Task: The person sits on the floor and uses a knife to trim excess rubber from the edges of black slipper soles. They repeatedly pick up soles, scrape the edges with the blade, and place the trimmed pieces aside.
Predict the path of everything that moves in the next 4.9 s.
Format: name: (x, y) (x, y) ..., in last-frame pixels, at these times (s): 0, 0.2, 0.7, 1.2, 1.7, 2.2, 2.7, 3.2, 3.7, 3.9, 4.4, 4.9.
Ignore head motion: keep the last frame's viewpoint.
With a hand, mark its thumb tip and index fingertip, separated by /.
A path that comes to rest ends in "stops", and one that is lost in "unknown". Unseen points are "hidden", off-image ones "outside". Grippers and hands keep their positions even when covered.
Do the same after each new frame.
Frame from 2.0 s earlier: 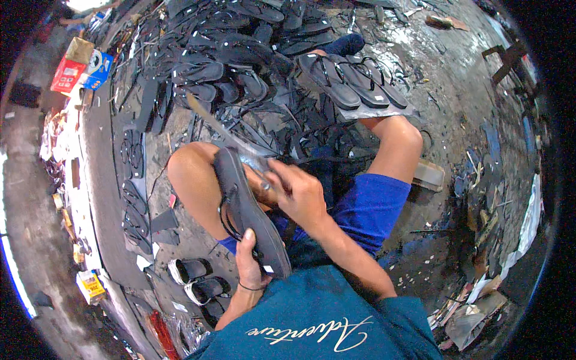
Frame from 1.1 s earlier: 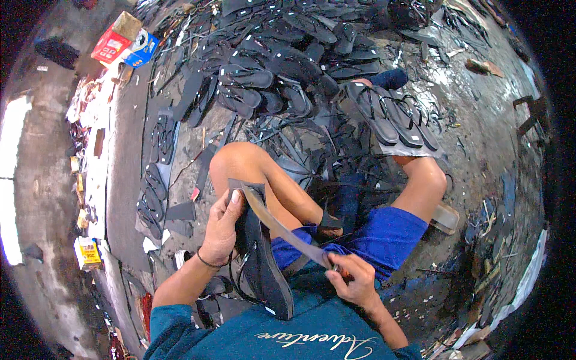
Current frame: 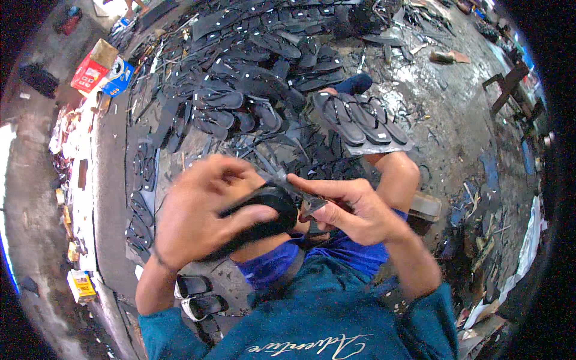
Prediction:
long knife with orange handle: (292, 191) (272, 149) (313, 235) (279, 244) (275, 114) (283, 157) (376, 172) (338, 153) (330, 140) (329, 131) (325, 119) (306, 104)
black flip-flop: (252, 218) (243, 215) (256, 193) (244, 225) (249, 228) (248, 207) (238, 126) stops
black flip-flop: (340, 119) (340, 119) (340, 119) (340, 119) (340, 119) (340, 119) (335, 114) (322, 108) (328, 117) (334, 115) (328, 114) (309, 97)
black flip-flop: (366, 120) (366, 120) (366, 120) (366, 120) (366, 120) (366, 120) (360, 115) (350, 112) (355, 119) (360, 118) (356, 117) (349, 121)
black flip-flop on gray rubber sheet: (387, 121) (387, 121) (387, 121) (387, 121) (387, 121) (387, 121) (383, 116) (376, 114) (377, 118) (380, 117) (376, 117) (376, 121)
left hand: (270, 226)/(250, 208) (255, 255)/(269, 245) (258, 185)/(283, 185) (254, 233)/(270, 233) (256, 237)/(271, 240) (263, 212)/(267, 210) (342, 122)/(344, 126) (317, 116)/(323, 127) (325, 131)/(330, 138) (330, 129)/(338, 138) (323, 126)/(332, 135) (287, 164)/(268, 131)
right hand: (314, 210)/(295, 184) (317, 221)/(305, 191) (340, 272)/(348, 258) (310, 272)/(315, 260) (278, 158)/(259, 169) (299, 228)/(280, 231) (363, 214)/(367, 203) (339, 195)/(344, 193) (330, 169)/(333, 176) (328, 166)/(330, 167) (321, 141)/(324, 136) (304, 118)/(303, 123)

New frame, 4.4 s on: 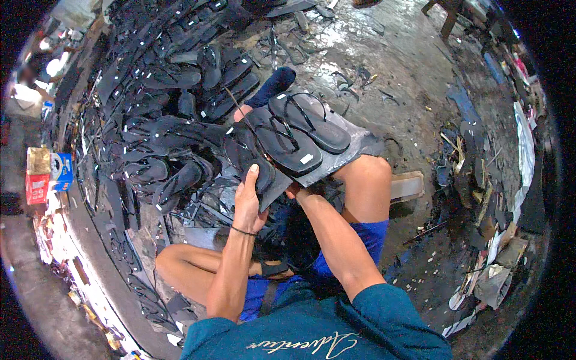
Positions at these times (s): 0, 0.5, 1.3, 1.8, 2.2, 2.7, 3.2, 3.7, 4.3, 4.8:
long knife with orange handle: (258, 141) (230, 136) (255, 278) (264, 244) (274, 286) (286, 341) (240, 324) (239, 311) (253, 298) (247, 323)
black flip-flop: (247, 162) (199, 189) (218, 353) (258, 341) (239, 346) (237, 344) (247, 341) (247, 338) (206, 348) (225, 354)
left hand: (253, 165)/(268, 170) (223, 250)/(189, 224) (151, 311)/(173, 301) (223, 291)/(224, 279) (207, 298)/(208, 288) (181, 300)/(205, 292) (194, 303)/(208, 292) (198, 303)/(208, 289) (187, 311)/(192, 295) (232, 333)/(236, 321)
right hand: (263, 170)/(266, 159) (233, 155)/(237, 156) (309, 303)/(302, 290) (282, 292)/(244, 290) (296, 349)/(277, 338) (332, 344)/(324, 331) (290, 328)/(282, 316) (289, 320)/(282, 308) (304, 312)/(298, 298) (308, 328)/(299, 313)

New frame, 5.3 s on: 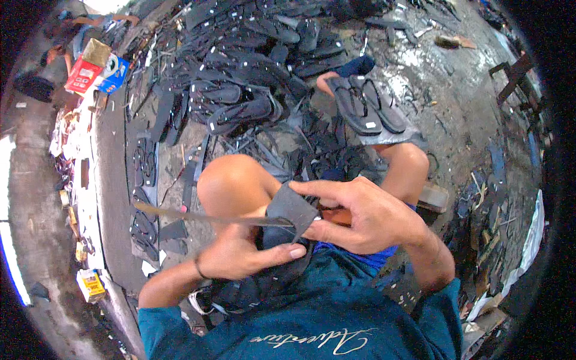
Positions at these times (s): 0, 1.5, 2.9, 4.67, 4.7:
long knife with orange handle: (248, 220) (289, 236) (338, 169) (260, 215) (258, 216)
black flip-flop: (270, 256) (262, 206) (258, 236) (261, 261) (262, 262)
left hand: (301, 256)/(297, 222) (253, 218)/(273, 218) (232, 190)/(228, 182) (228, 212)/(231, 199) (226, 212)/(230, 200)
right hand: (315, 231)/(300, 187) (330, 269)/(331, 254) (354, 210)/(361, 199) (310, 244)/(311, 228) (307, 240)/(308, 224)

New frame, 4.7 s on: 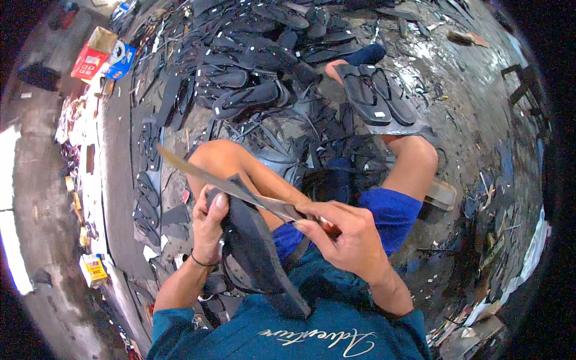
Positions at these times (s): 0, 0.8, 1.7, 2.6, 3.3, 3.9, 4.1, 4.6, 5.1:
long knife with orange handle: (252, 198) (300, 242) (265, 238) (315, 174) (269, 205) (397, 168) (392, 154) (370, 132) (361, 121)
black flip-flop: (256, 247) (253, 250) (272, 263) (269, 175) (252, 210) (241, 89) (239, 53) stops
black flip-flop: (364, 95) (364, 95) (364, 95) (364, 95) (364, 95) (364, 95) (358, 88) (346, 82) (346, 89)
black flip-flop on gray rubber sheet: (393, 97) (393, 97) (393, 97) (393, 97) (393, 97) (393, 97) (394, 93) (379, 94) (376, 98)
left hand: (220, 193)/(225, 181) (244, 240)/(244, 205) (286, 272)/(290, 247) (261, 173)/(289, 169) (258, 221)/(269, 211) (340, 93)/(348, 103) (364, 96)/(366, 104) (344, 93)/(344, 101) (342, 102)/(343, 108)
right hand: (303, 226)/(305, 208) (355, 264)/(357, 248) (315, 258)/(315, 237) (348, 241)/(347, 223) (303, 234)/(306, 223) (380, 201)/(388, 185) (378, 201)/(386, 189) (362, 176)/(366, 178) (355, 145)/(361, 145)

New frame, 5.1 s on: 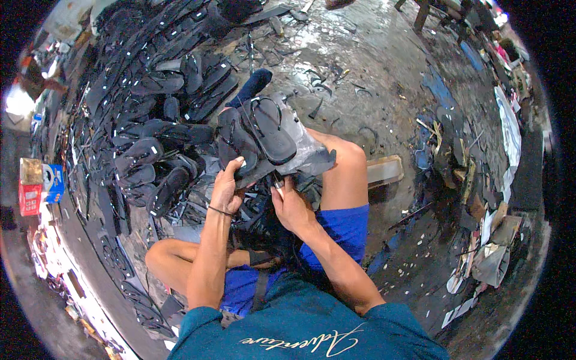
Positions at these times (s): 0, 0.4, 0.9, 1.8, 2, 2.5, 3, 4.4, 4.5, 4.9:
long knife with orange handle: (267, 162) (259, 140) (211, 131) (406, 208) (395, 170) (394, 161) (327, 271) (247, 310) (229, 314) (195, 221)
black flip-flop: (237, 144) (241, 145) (200, 181) (233, 310) (247, 296) (248, 284) (199, 292) (235, 345) (238, 346) (200, 306)
black flip-flop on gray rubber sheet: (271, 132) (276, 129) (261, 155) stops
left hand: (240, 158)/(245, 161) (242, 157)/(248, 158) (217, 217)/(206, 206) (202, 298)/(175, 268) (204, 271)/(195, 255) (201, 257)/(220, 253) (154, 265)/(168, 250) (247, 330)/(244, 310) (256, 332)/(251, 312) (234, 359)/(214, 326)
right hand: (273, 189)/(281, 183) (265, 170)/(269, 159) (208, 150)/(217, 157) (395, 218)/(397, 215) (388, 188)/(396, 178) (387, 188)/(395, 176) (337, 277)/(331, 260) (311, 318)/(302, 303) (295, 322)/(287, 307) (261, 286)/(249, 237)

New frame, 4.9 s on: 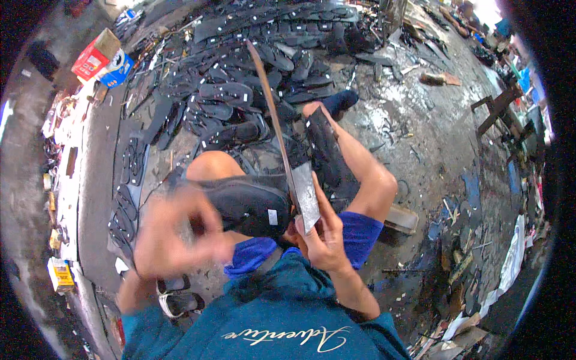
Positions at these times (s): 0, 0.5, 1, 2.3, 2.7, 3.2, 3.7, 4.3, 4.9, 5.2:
long knife with orange handle: (281, 144) (293, 185) (261, 224) (230, 146) (255, 246) (249, 229) (263, 147) (288, 239) (291, 198) (301, 131)
black flip-flop: (241, 207) (245, 184) (240, 219) (241, 243) (218, 254) (239, 259) (233, 200) (238, 204) (231, 199) hidden
left hand: (233, 277)/(235, 235) (243, 190)/(254, 184) (241, 233)/(249, 224) (232, 226)/(231, 207) (202, 215)/(212, 208) (243, 247)/(250, 236) (242, 270)/(241, 248) (235, 195)/(258, 196) (226, 190)/(236, 186) (219, 150)/(233, 145)
right hand: (297, 222)/(309, 179) (316, 252)/(324, 234) (293, 267)/(296, 253) (261, 205)/(266, 186) (295, 272)/(297, 257) (303, 253)/(301, 234) (298, 212)/(285, 184) (313, 274)/(320, 261) (296, 215)/(303, 206) (312, 159)/(320, 156)

